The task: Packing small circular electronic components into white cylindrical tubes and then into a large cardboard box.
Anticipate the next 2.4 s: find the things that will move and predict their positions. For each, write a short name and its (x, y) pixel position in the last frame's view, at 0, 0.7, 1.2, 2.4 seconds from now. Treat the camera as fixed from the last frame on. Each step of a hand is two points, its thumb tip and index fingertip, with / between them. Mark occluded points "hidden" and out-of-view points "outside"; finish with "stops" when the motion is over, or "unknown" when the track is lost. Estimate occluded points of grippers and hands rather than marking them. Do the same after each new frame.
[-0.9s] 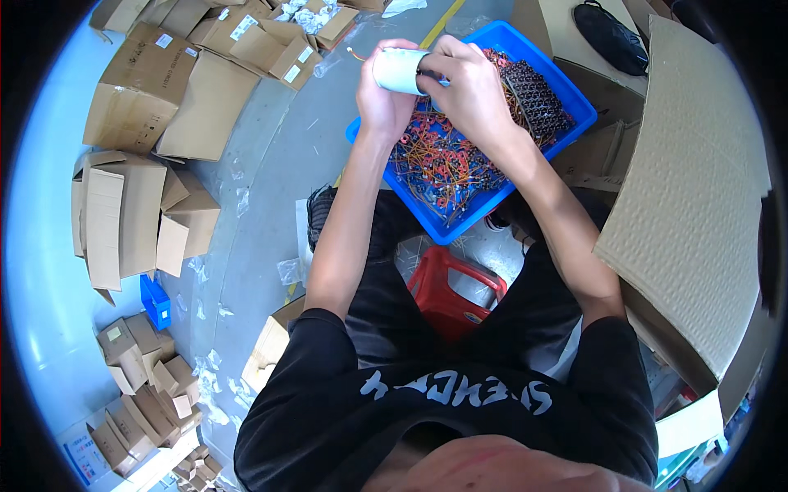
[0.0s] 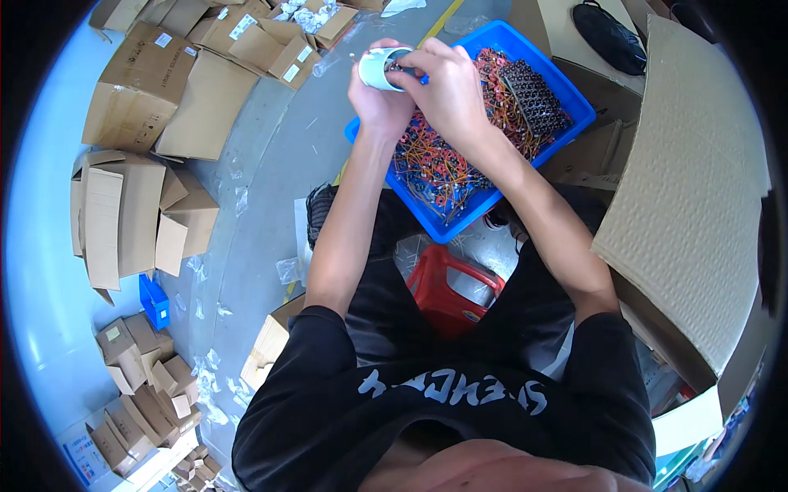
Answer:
white cylindrical tube: (384, 69) (408, 73) (426, 53) (437, 50)
left hand: (358, 55)/(392, 42) (367, 45)/(406, 33) (416, 49)/(411, 36) (411, 46)/(417, 32)
right hand: (403, 76)/(406, 63) (405, 85)/(409, 51) (418, 64)/(438, 36) (427, 57)/(446, 33)

